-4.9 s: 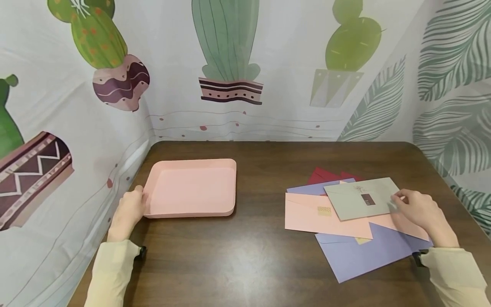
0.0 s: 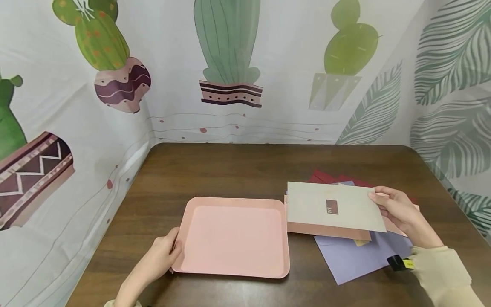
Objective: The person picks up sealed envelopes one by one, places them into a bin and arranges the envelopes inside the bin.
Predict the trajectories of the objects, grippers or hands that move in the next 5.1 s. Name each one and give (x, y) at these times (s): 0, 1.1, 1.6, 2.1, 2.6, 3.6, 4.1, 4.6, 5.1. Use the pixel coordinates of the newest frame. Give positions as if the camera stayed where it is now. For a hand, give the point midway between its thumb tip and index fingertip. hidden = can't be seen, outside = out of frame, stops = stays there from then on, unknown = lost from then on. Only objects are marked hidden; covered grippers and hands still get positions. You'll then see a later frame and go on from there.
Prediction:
gray-green envelope with dark sticker: (335, 206) (300, 215) (281, 219) (273, 221) (264, 225) (247, 230) (244, 231) (243, 230) (241, 234)
right hand: (360, 193) (328, 198) (311, 201) (302, 203) (295, 206) (277, 214) (273, 212) (276, 208) (300, 203)

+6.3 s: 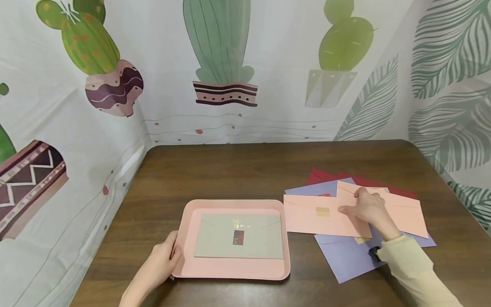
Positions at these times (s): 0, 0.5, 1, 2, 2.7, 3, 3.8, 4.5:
pink envelope with gold sticker: (325, 216) (326, 216) (329, 213) (333, 209) (335, 205) (335, 202) (333, 197) (326, 198)
right hand: (342, 203) (343, 208) (355, 199) (362, 195) (364, 192) (366, 190) (363, 188) (356, 188)

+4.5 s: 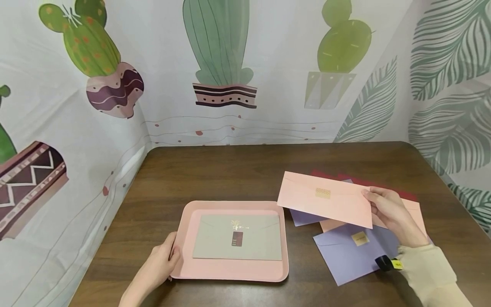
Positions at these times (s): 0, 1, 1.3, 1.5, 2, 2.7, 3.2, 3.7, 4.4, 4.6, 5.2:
pink envelope with gold sticker: (325, 200) (314, 205) (311, 205) (308, 208) (301, 213) (295, 215) (290, 216) (285, 220) (277, 222) (275, 223) (272, 224)
right hand: (355, 189) (343, 192) (339, 193) (335, 196) (329, 199) (323, 199) (317, 201) (313, 203) (304, 204) (302, 204) (299, 204)

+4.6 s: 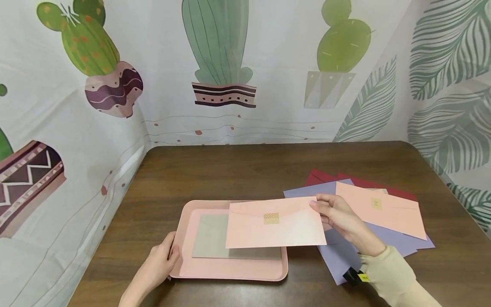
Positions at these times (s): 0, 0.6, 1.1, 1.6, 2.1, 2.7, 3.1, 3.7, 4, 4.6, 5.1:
pink envelope with gold sticker: (275, 223) (271, 223) (268, 225) (263, 227) (261, 230) (256, 230) (251, 231) (248, 233) (246, 233) (239, 234) (237, 233)
right hand: (302, 204) (298, 204) (294, 205) (290, 207) (287, 209) (283, 209) (278, 210) (275, 211) (274, 211) (268, 214) (266, 213)

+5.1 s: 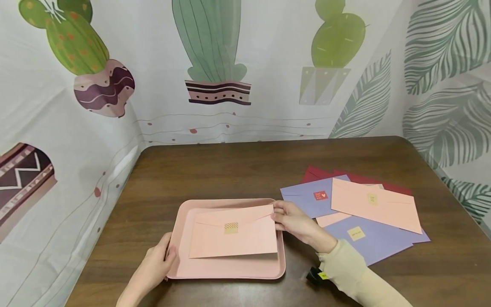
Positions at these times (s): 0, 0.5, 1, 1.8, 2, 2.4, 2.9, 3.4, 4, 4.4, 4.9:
right hand: (263, 212) (263, 210) (261, 207) (264, 206) (267, 203) (275, 199) (297, 199) (322, 197) (359, 190) (376, 190) (392, 194)

